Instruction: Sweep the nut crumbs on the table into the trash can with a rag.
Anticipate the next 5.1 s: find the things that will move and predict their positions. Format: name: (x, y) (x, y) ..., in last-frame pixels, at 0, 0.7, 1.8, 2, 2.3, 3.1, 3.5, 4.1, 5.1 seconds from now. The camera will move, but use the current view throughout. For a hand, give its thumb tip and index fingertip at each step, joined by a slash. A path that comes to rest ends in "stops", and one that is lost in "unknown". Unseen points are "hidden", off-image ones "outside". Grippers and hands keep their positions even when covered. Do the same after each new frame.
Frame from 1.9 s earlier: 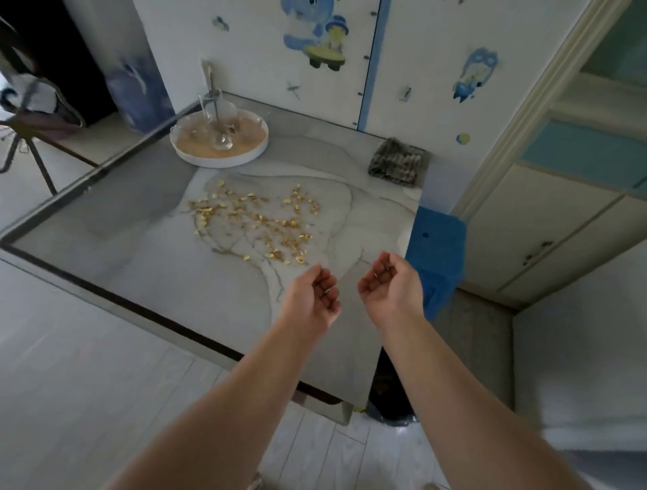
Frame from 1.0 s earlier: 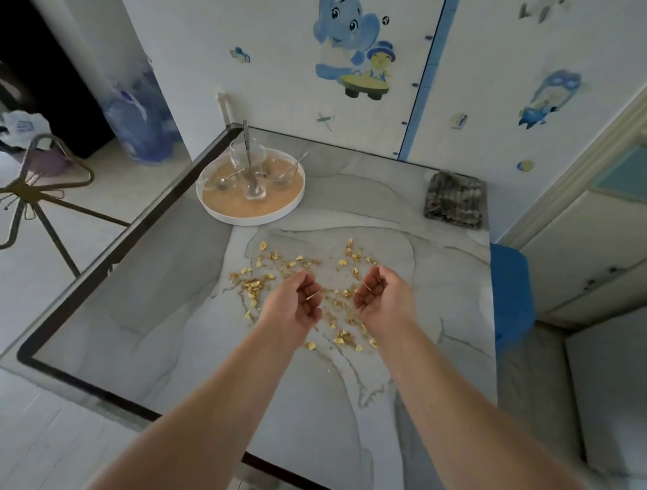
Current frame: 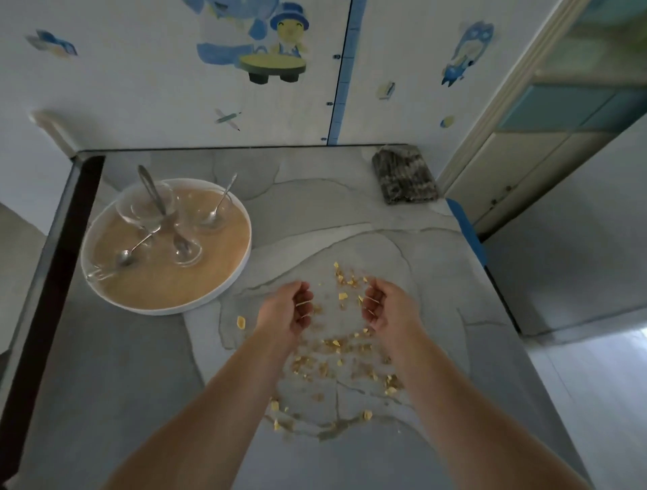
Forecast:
gray-brown fuzzy rag: (404, 174) (404, 171) (363, 215) (361, 217) (335, 247) (375, 259) (355, 306) (324, 255) (375, 270)
yellow nut crumbs: (334, 352) (334, 352) (334, 352) (334, 352) (344, 323) (337, 351) (330, 364) (334, 368) (334, 368)
left hand: (301, 286)/(310, 290) (320, 224)/(315, 212) (318, 224)/(307, 218) (309, 227)/(302, 216) (305, 227)/(299, 220) (310, 241)/(299, 225) (308, 243)/(301, 223) (291, 248)/(289, 241) (338, 247)/(334, 232)
right hand: (373, 284)/(366, 284) (386, 190)/(394, 184) (354, 228)/(357, 205) (349, 222)/(350, 199) (347, 255)/(334, 245) (380, 277)/(375, 258) (362, 318)/(355, 308) (330, 271)/(320, 257) (383, 285)/(369, 268)

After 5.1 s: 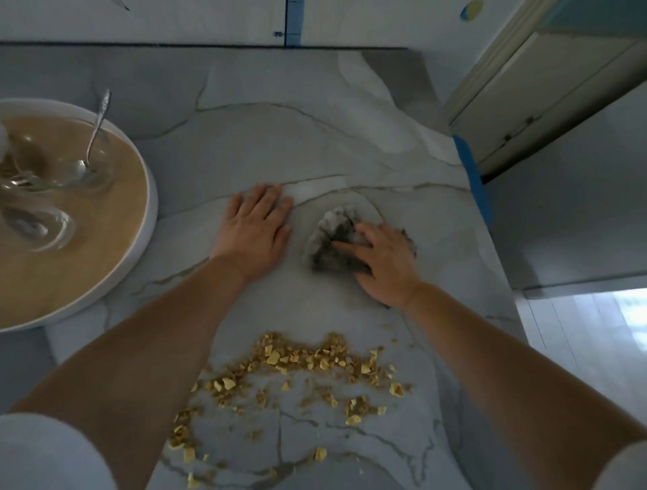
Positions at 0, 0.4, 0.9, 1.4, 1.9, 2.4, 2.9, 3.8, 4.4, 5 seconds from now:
gray-brown fuzzy rag: (349, 245) (381, 281) (389, 319) (482, 330) (403, 361) (435, 419) (397, 363) (332, 330) (212, 248) (149, 320)
yellow nut crumbs: (293, 374) (293, 374) (296, 368) (308, 372) (300, 370) (272, 358) (272, 358) (272, 358) (272, 358) (256, 364)
left hand: (291, 221)/(289, 194) (325, 258)/(318, 222) (345, 275)/(347, 238) (349, 282)/(356, 245) (342, 297)/(351, 260) (318, 294)/(327, 256) (318, 294)/(328, 257) (238, 302)/(245, 267) (18, 487)/(21, 446) outside/(18, 449)
right hand: (355, 274)/(338, 248) (384, 305)/(370, 266) (376, 357)/(379, 317) (471, 338)/(477, 308) (384, 371)/(401, 333) (412, 425)/(436, 392) (380, 376)/(408, 343) (333, 354)/(329, 311) (213, 265)/(201, 235) (169, 332)/(125, 326)

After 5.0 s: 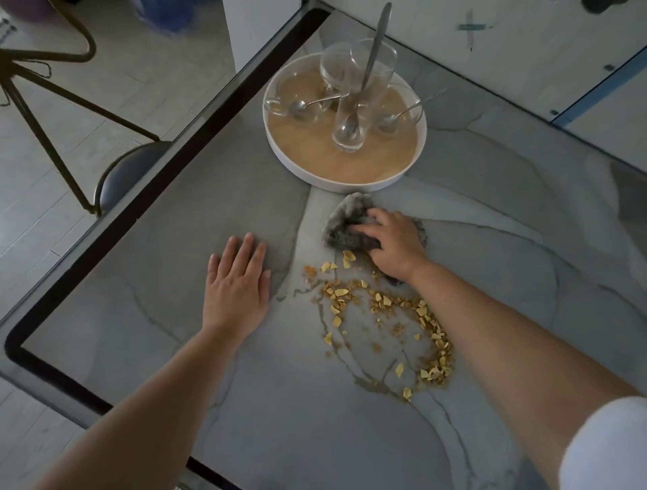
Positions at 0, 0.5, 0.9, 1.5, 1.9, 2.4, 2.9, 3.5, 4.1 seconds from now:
gray-brown fuzzy rag: (366, 228) (367, 252) (270, 211) (343, 304) (382, 307) (277, 218) (269, 265) (384, 340) (371, 368)
yellow nut crumbs: (389, 313) (400, 332) (363, 331) (413, 357) (436, 363) (403, 371) (403, 371) (434, 381) (426, 323)
left hand: (267, 269)/(258, 244) (255, 278)/(247, 251) (238, 282)/(223, 250) (234, 281)/(219, 251) (261, 298)/(246, 268) (248, 295)/(225, 270) (251, 293)/(218, 267) (278, 317)/(249, 284) (279, 326)/(256, 291)
right hand: (372, 244)/(349, 222) (391, 267)/(351, 257) (290, 221)/(251, 176) (360, 307)/(315, 310) (393, 307)/(348, 314) (288, 227)/(262, 194) (282, 265)/(242, 261) (384, 344)/(355, 358) (370, 384)/(353, 401)

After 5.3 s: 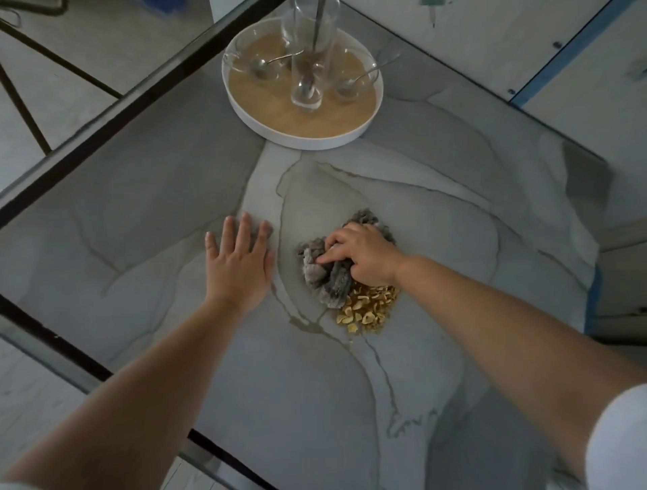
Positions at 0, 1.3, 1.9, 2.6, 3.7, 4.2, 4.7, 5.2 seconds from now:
gray-brown fuzzy rag: (339, 261) (400, 299) (318, 262) (396, 325) (376, 219) (431, 313) (391, 273) (401, 331)
yellow nut crumbs: (366, 307) (443, 369) (432, 370) (438, 375) (433, 344) (439, 372) (448, 383) (440, 387)
left hand: (270, 248)/(261, 223) (304, 319)/(289, 280) (284, 317)/(254, 277) (291, 315)/(273, 278) (324, 258)/(302, 224) (362, 299)/(342, 265) (334, 322)/(310, 281) (317, 325)/(300, 285)
right hand: (356, 261)/(313, 256) (417, 301)/(376, 279) (330, 271)/(291, 251) (411, 333)/(370, 332) (391, 224)/(358, 217) (446, 318)/(406, 303) (402, 278)/(371, 249) (413, 337)/(371, 330)

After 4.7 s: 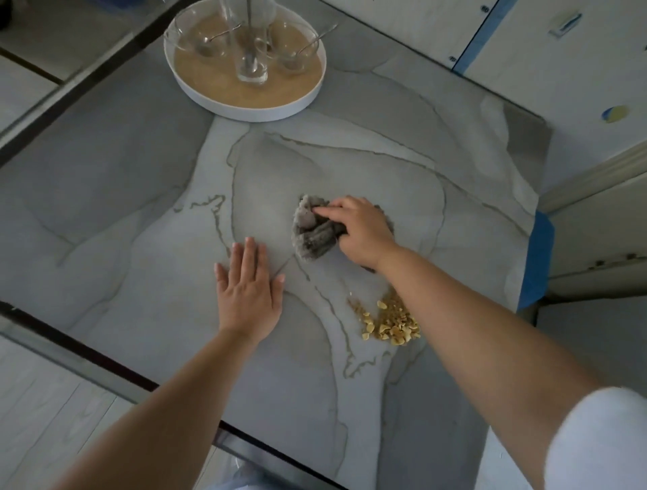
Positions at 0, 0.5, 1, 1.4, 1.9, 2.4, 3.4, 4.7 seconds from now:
gray-brown fuzzy rag: (334, 227) (348, 281) (360, 271) (307, 282) (375, 313) (432, 318) (441, 296) (367, 312)
yellow nut crumbs: (390, 321) (386, 327) (386, 325) (387, 310) (414, 346) (468, 353) (462, 340) (453, 329)
left hand: (279, 275)/(260, 244) (265, 280)/(251, 249) (265, 276)/(251, 244) (255, 277)/(248, 247) (318, 300)/(297, 269) (340, 304)/(311, 276) (345, 297)/(322, 271) (266, 340)/(243, 317)
right hand: (343, 231)/(314, 207) (359, 285)/(321, 284) (374, 277)/(338, 268) (318, 287)/(282, 288) (381, 315)/(348, 329) (436, 324)/(405, 334) (457, 297)/(413, 289) (382, 316)/(350, 321)

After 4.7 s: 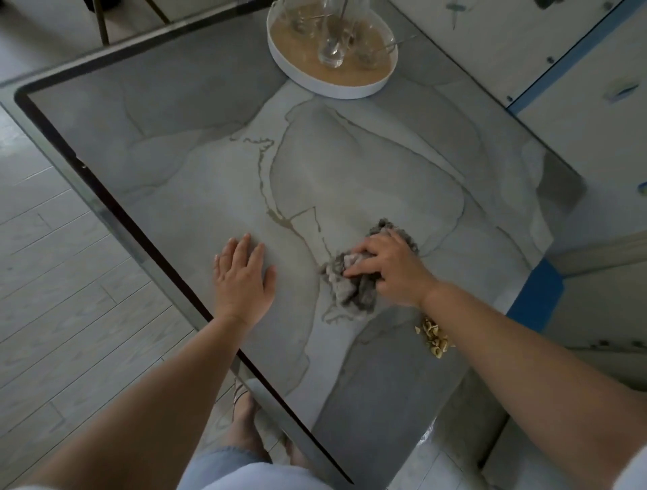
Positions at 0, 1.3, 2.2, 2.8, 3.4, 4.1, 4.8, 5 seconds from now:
gray-brown fuzzy rag: (364, 271) (287, 255) (409, 254) (420, 254) (458, 236) (437, 262) (460, 285) (460, 285)
left hand: (271, 264)/(258, 240) (241, 236)/(224, 221) (362, 259)/(351, 236) (374, 269)/(352, 237) (385, 277)/(364, 247) (405, 303)/(375, 270) (472, 339)/(461, 312) (513, 389)/(499, 367)
right hand: (376, 278)/(346, 274) (296, 266)/(264, 262) (403, 257)/(372, 253) (428, 259)/(400, 235) (468, 246)/(455, 217) (444, 275)/(419, 242) (504, 357)/(512, 324) (518, 374)/(524, 339)

